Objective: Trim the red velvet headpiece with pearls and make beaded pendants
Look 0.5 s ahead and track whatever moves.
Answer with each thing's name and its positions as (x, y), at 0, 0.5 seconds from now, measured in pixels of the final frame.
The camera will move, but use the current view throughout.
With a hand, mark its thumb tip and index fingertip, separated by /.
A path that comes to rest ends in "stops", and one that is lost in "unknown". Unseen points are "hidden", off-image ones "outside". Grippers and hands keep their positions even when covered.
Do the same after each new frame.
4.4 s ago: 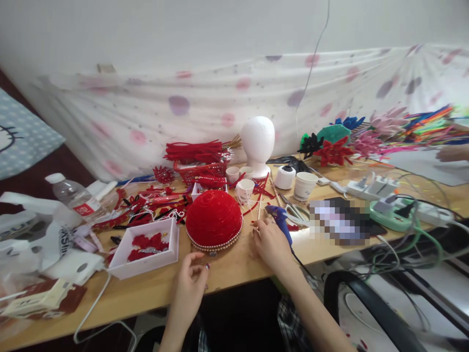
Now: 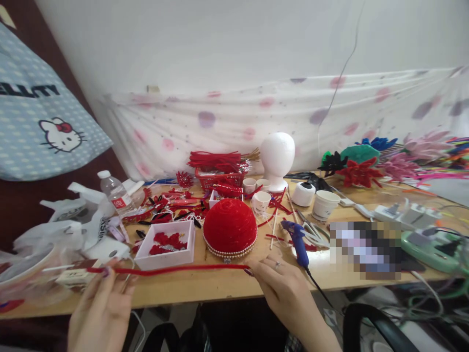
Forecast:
red pipe cleaner: (167, 270) (239, 274)
left hand: (109, 264)/(115, 264) (234, 271)/(248, 265)
right hand: (258, 264)/(248, 275) (258, 275)/(250, 280)

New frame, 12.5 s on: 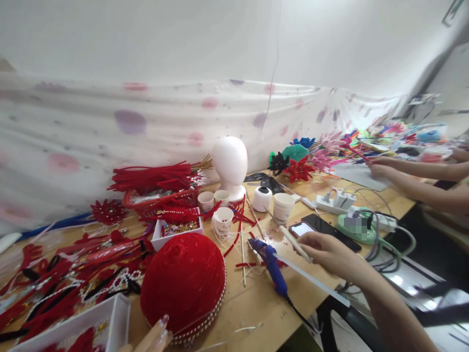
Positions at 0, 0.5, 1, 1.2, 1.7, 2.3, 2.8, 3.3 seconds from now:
pale-handled scissors: (296, 244) (301, 291) outside outside outside outside outside outside

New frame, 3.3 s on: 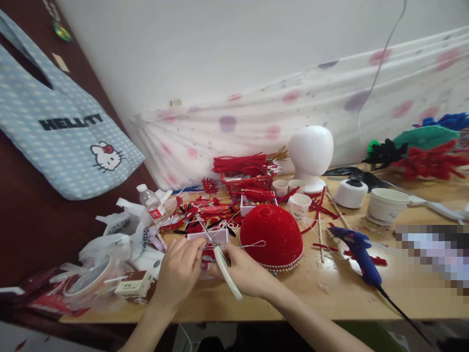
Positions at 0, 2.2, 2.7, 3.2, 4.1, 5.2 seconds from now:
pale-handled scissors: (220, 256) hidden hidden (432, 284) (403, 271) (403, 271)
short piece of thin white wire: hidden hidden hidden hidden (336, 310) (306, 285)
left hand: (201, 245)/(206, 245) (212, 217)/(210, 211) unknown

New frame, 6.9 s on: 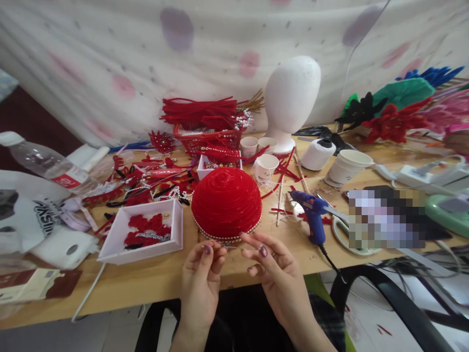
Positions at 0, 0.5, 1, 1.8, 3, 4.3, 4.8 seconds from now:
red velvet headpiece with pearl trim: (226, 205) (226, 205) (226, 205) (226, 205) (252, 204) (257, 205) (260, 206)
short piece of thin white wire: (233, 248) (222, 260) (232, 274) (191, 257) (239, 224) (246, 227) (264, 236)
left hand: (212, 246)/(208, 243) (200, 257)/(197, 257) (216, 274)/(211, 275) (146, 260)/(149, 258) (209, 243)/(194, 253) (217, 242)/(209, 254) (233, 244)/(228, 258)
right hand: (257, 247)/(254, 236) (246, 258)/(244, 263) (249, 271)/(254, 273) (247, 229)/(249, 221) (305, 191)/(299, 191) (309, 193)/(305, 191) (314, 207)/(302, 194)

